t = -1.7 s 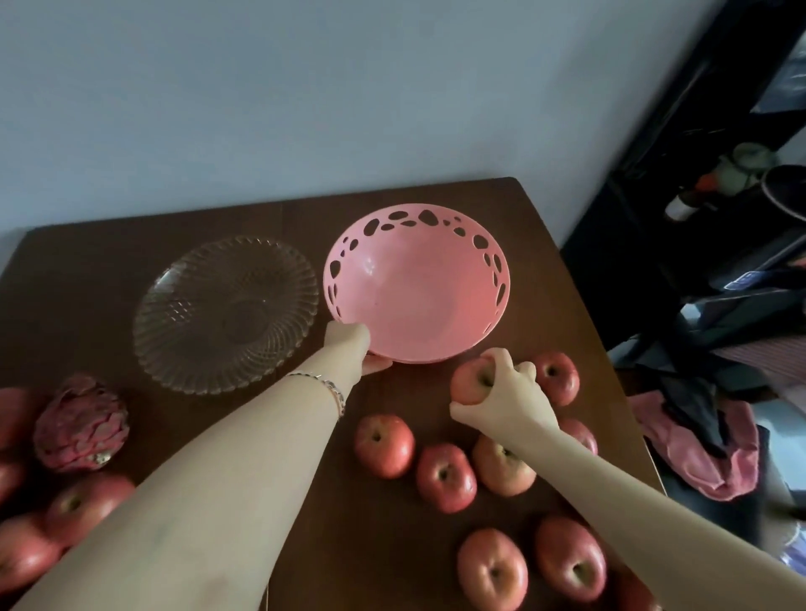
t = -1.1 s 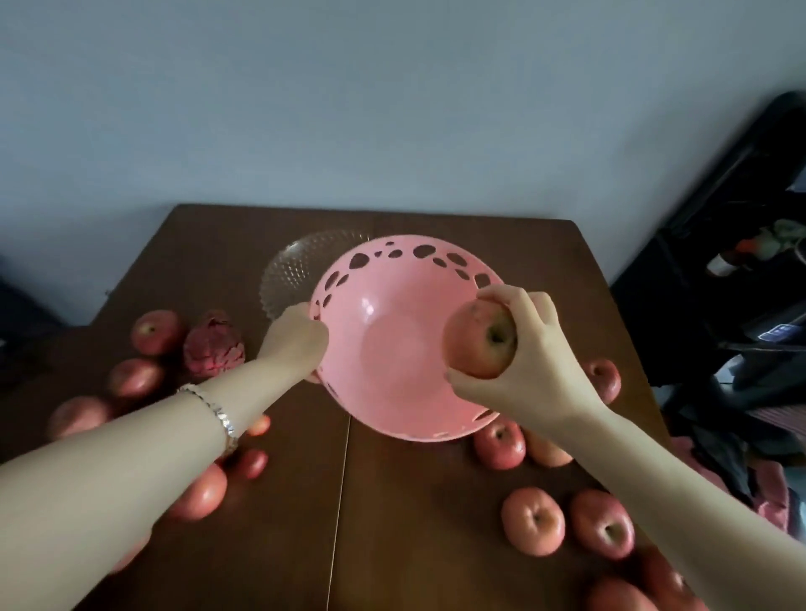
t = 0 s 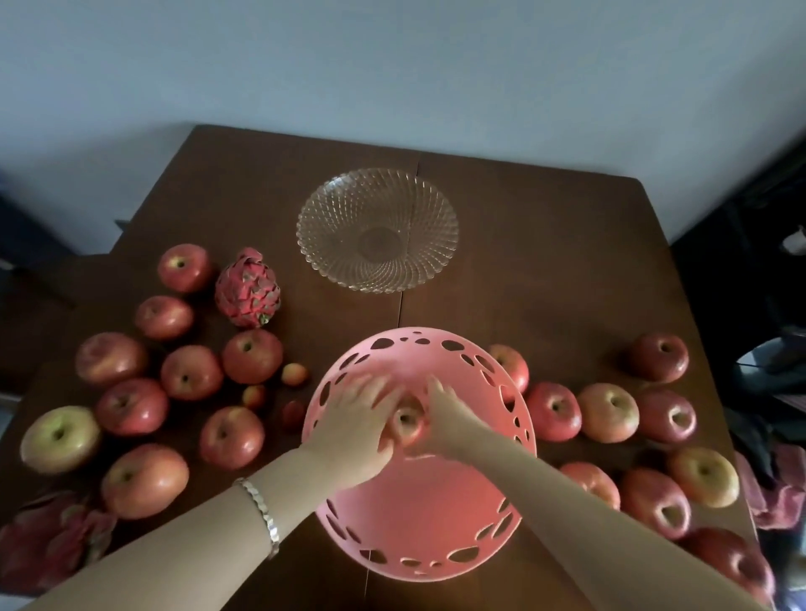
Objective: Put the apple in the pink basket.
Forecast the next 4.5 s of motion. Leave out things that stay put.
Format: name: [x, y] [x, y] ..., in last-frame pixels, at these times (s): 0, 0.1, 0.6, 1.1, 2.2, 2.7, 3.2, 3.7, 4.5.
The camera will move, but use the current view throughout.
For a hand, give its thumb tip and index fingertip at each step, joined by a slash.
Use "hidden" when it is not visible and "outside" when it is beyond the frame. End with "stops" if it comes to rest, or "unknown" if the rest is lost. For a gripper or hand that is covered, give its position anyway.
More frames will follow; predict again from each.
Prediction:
pale red-yellow apple: [404, 420] [403, 418] [400, 403] [403, 402] hidden [389, 410] stops
bright red apple: [508, 368] [508, 368] [494, 360] [450, 406] stops
red apple: [553, 411] [553, 411] [553, 411] [553, 411] [545, 412] [531, 434] [468, 446] [391, 463] [386, 463]
yellowish-orange apple: [607, 412] [607, 412] [607, 412] [607, 412] [607, 412] [607, 412] [594, 412] [480, 469] [446, 479]
left hand: [394, 433]/[403, 384] [407, 440]/[408, 381] [412, 420]/[404, 368] [410, 423]/[403, 377] [436, 406]/[440, 370] [576, 462]/[550, 407] [508, 470]/[484, 409] [421, 494]/[383, 442] [412, 499]/[386, 442]
right hand: [400, 451]/[422, 375] [451, 396]/[442, 343] [489, 393]/[473, 342] [454, 455]/[445, 370] [544, 440]/[538, 368] [511, 505]/[533, 368] [585, 435]/[582, 379] [465, 515]/[478, 428] [441, 511]/[451, 442]

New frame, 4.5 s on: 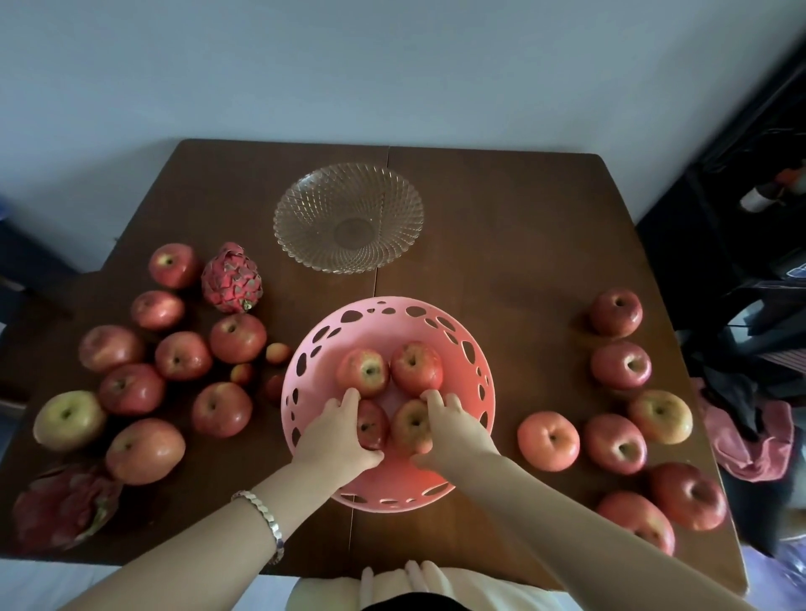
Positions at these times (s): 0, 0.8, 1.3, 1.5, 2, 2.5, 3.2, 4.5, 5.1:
red apple: [366, 425] [392, 408] [363, 427] stops
salmon-red apple: [548, 440] [531, 388] [455, 405] [449, 409] [326, 389] [328, 389] [320, 389] stops
pinkish-red apple: [615, 442] [615, 442] [565, 424] [544, 416] [485, 394] [376, 444] [347, 442] hidden hidden
large red apple: [636, 522] [636, 522] [636, 522] [636, 522] [636, 522] [636, 522] [636, 522] [605, 521] [473, 450]
left hand: [386, 449]/[363, 403] [425, 402]/[409, 369] [482, 419]/[463, 376] [477, 441]/[450, 358] [349, 426]/[324, 366] [343, 389]/[323, 344] [358, 447]/[343, 407] [377, 468]/[353, 418] [374, 455]/[352, 399]
right hand: [413, 458]/[422, 399] [505, 421]/[521, 360] [565, 431]/[559, 366] [600, 450]/[587, 412] [462, 425]/[475, 357] [346, 471]/[374, 409] [338, 472]/[354, 408] [636, 574]/[586, 491] [488, 430]/[431, 409]

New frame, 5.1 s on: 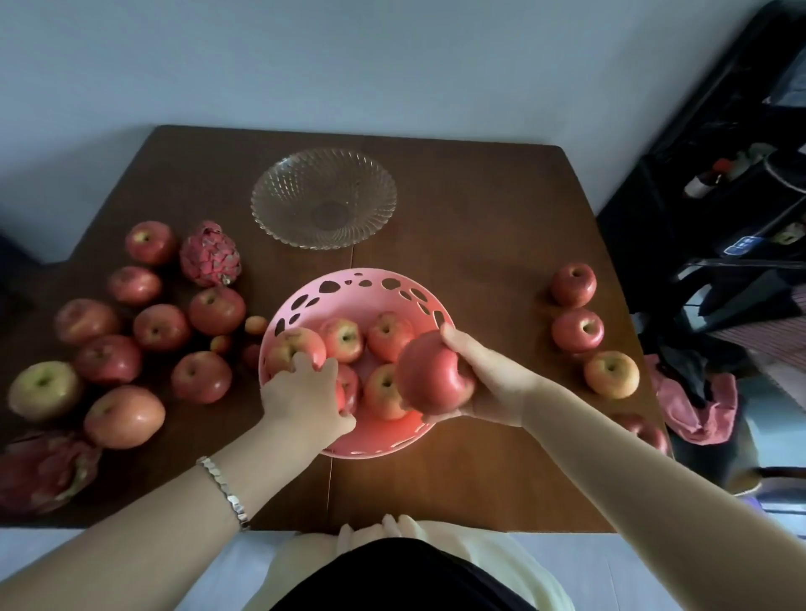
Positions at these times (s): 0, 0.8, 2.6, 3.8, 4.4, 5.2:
pinkish-red apple: hidden [322, 401] [314, 371] stops
large red apple: [433, 373] [372, 416] [365, 431] [368, 436] [356, 441] [356, 441]
large dark red apple: [642, 432] [642, 432] [642, 432] [418, 399] [425, 406] [424, 406]
yellow apple: [611, 374] [611, 374] [611, 374] [611, 374] [611, 374] [526, 345]
left hand: [349, 407]/[328, 359] [326, 433]/[326, 367] [405, 449]/[390, 420] [405, 433]/[385, 391] [437, 396]/[422, 374] [432, 402]/[423, 379]
right hand: [443, 345]/[400, 352] [353, 425]/[360, 384] [541, 394]/[539, 377] [415, 436]/[405, 374] [454, 358]/[462, 333] [499, 365]/[525, 327]

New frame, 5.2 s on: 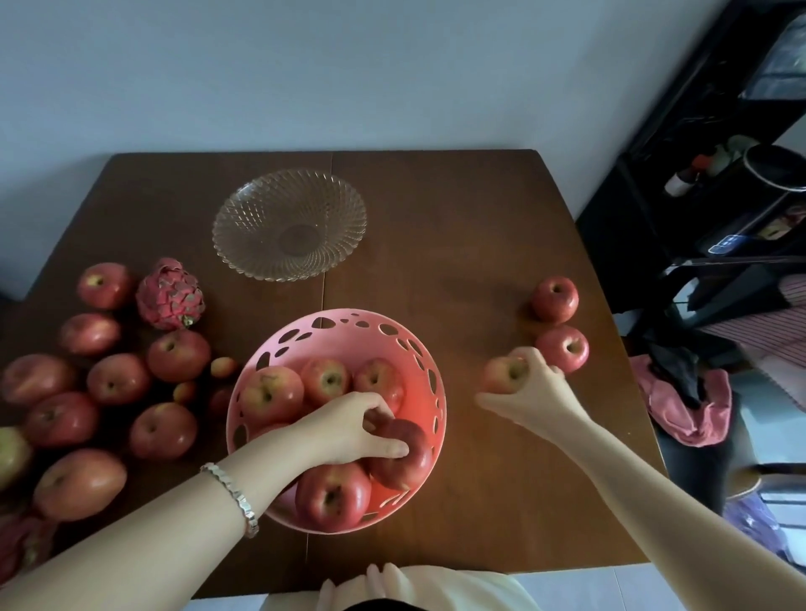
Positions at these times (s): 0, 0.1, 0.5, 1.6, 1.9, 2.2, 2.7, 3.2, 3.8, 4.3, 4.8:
yellow apple: [505, 377] [447, 364] [398, 387] [419, 403] stops
glossy pink-red apple: [562, 348] [562, 348] [562, 348] [553, 344] [550, 343] [426, 312] [381, 341] [392, 347] [384, 348] stops
deep red apple: [554, 300] [554, 300] [554, 300] [554, 300] [554, 300] [554, 300] [554, 300] [557, 294] [368, 301] [317, 310] [336, 337]
left hand: [408, 449]/[399, 420] [408, 449]/[396, 418] [406, 446]/[370, 390] [416, 387]/[403, 376] [417, 386]/[402, 374] [406, 395]/[382, 366] [394, 341]/[382, 317] [397, 341]/[386, 321] [365, 280]/[370, 292] [319, 293]/[313, 301] [342, 332]/[322, 309]
right hand: [479, 400]/[505, 355] [423, 393]/[440, 337] [380, 402]/[396, 357] [527, 345]/[558, 313] [529, 358]/[562, 333] [406, 339]/[413, 284] [370, 376]/[373, 316] [539, 311]/[536, 277] [347, 332]/[369, 267] [358, 366]/[362, 320] [359, 369]/[363, 323]

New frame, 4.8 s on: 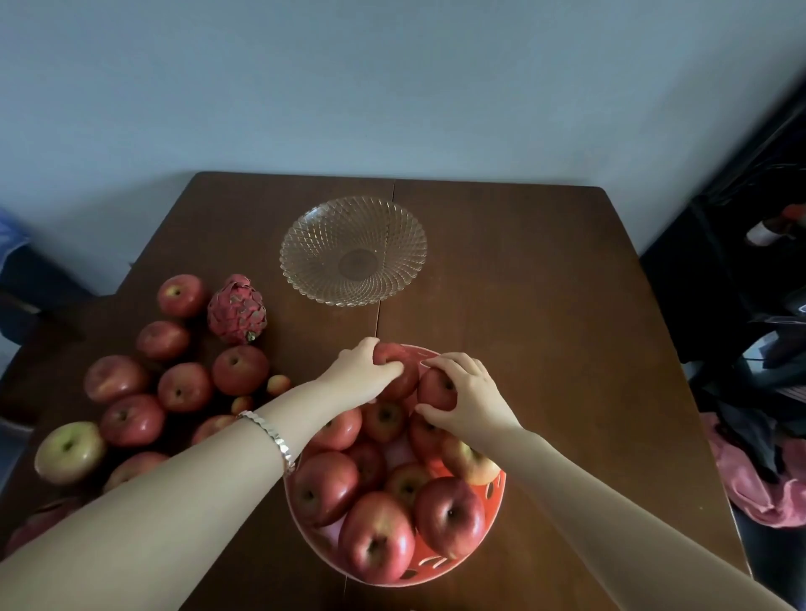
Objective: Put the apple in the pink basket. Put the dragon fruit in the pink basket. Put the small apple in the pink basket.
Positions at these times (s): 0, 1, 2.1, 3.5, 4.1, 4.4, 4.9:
deep red apple: [394, 370] [396, 367] [368, 369] [389, 368] stops
dragon fruit: [237, 310] [237, 310] [235, 296] [362, 434] [364, 427] stops
small yellow-orange apple: [278, 384] [278, 384] [278, 384] [278, 384] [274, 384] [305, 380] [369, 373]
small dark red apple: [275, 420] [275, 420] [275, 420] [275, 420] [275, 391] [275, 374] [275, 340]
left hand: [401, 367]/[380, 339] [407, 386]/[381, 340] [263, 312]/[240, 275] [350, 483]/[341, 391] [240, 405]/[242, 393] [239, 395]/[246, 397] [244, 418]/[258, 409]
right hand: [416, 407]/[422, 358] [406, 399]/[422, 357] [328, 369]/[347, 332] [353, 464]/[368, 388] [262, 433]/[289, 375] [268, 403]/[285, 376] [269, 327]/[261, 322]

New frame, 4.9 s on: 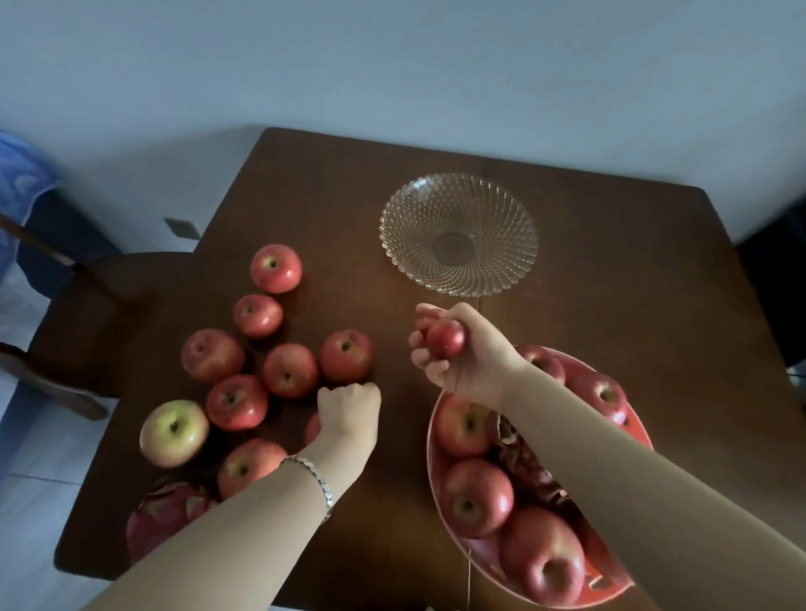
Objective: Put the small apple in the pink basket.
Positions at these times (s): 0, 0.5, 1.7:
small red-orange apple: hidden [473, 372] [581, 410]
small yellow-orange apple: [515, 377] [644, 382] [616, 486]
small dark red apple: [445, 338] hidden [681, 468]
left hand: [354, 408]/[363, 399] [508, 393]/[494, 364] [609, 496]/[638, 460]
right hand: [428, 321]/[419, 315] [614, 364]/[612, 369] [657, 460]/[657, 434]

